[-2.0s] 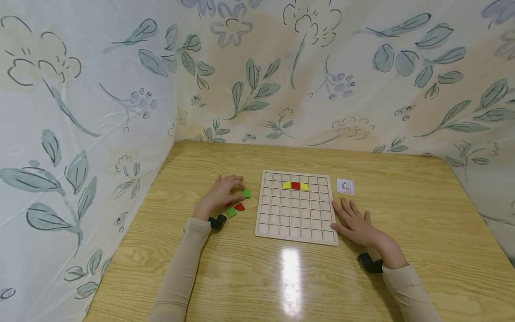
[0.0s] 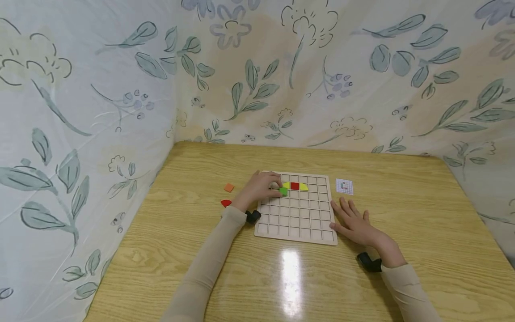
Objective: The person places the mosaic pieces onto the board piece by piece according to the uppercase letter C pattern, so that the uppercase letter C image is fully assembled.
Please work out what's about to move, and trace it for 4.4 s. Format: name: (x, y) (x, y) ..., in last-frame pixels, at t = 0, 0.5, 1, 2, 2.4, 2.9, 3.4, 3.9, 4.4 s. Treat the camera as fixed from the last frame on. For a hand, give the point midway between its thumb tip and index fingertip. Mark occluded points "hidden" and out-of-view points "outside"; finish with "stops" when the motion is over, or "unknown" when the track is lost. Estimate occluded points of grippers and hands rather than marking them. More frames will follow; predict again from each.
left hand: (284, 193) (285, 194) (285, 195) (275, 192) (264, 194) (247, 200) (236, 210) (231, 214) (230, 215)

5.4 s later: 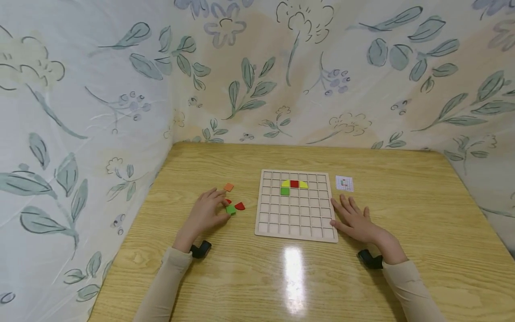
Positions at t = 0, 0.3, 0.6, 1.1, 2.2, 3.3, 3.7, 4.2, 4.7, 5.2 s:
green square tile: (231, 209) (233, 209) (241, 209) (256, 209) (278, 201) (285, 199) stops
left hand: (230, 213) (232, 212) (239, 211) (256, 211) (278, 202) (286, 200) (284, 200) (282, 200) (266, 199) (250, 200)

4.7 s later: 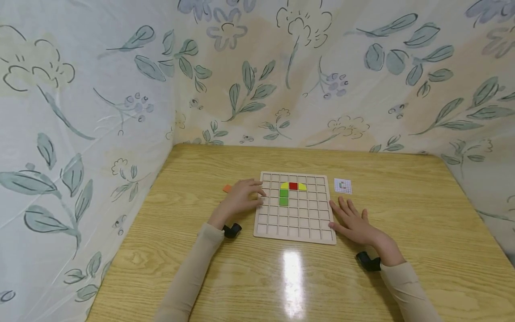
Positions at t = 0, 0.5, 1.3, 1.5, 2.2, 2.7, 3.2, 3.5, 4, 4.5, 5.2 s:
red quarter-circle tile: (225, 203) (225, 203) (225, 203) (224, 205) (226, 203) (234, 203) (244, 204) (252, 204) (259, 206) (268, 204) (278, 202)
left hand: (265, 200) (249, 201) (228, 204) (227, 206) (229, 207) (236, 207) (248, 208) (254, 208) (262, 209) (271, 207) (280, 206)

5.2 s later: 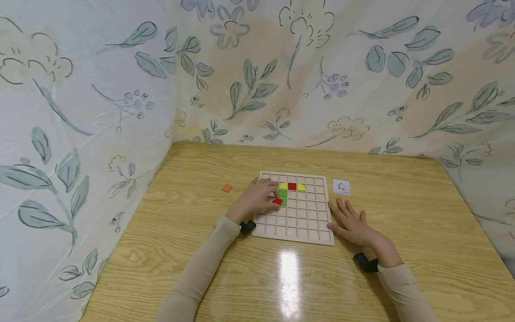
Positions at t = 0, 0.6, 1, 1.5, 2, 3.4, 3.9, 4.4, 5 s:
red quarter-circle tile: (278, 201) (278, 204) (277, 205) (278, 203) (278, 204) hidden (282, 211) stops

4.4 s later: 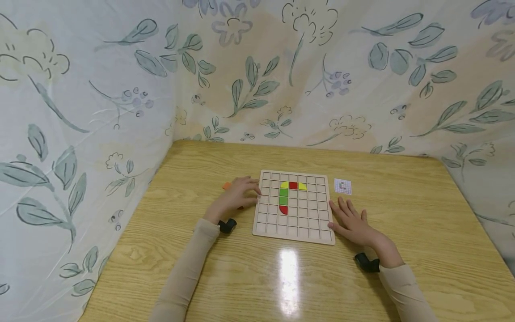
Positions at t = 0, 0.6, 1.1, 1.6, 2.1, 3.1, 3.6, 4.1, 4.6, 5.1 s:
orange square tile: (226, 186) (226, 186) (227, 186) (228, 187) (233, 189) (259, 191) (273, 199) (284, 207) (290, 208) (293, 206)
left hand: (260, 198) (238, 188) (230, 186) (229, 187) (233, 190) (259, 194) (273, 201) (285, 209) (291, 208) (294, 209)

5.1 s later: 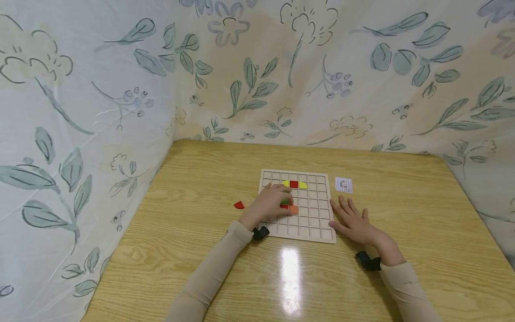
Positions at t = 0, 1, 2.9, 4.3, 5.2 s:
red quarter-circle tile: (239, 205) (239, 205) (238, 206) (243, 206) (266, 204)
left hand: (294, 212) (291, 216) (241, 206) (244, 208) (266, 208)

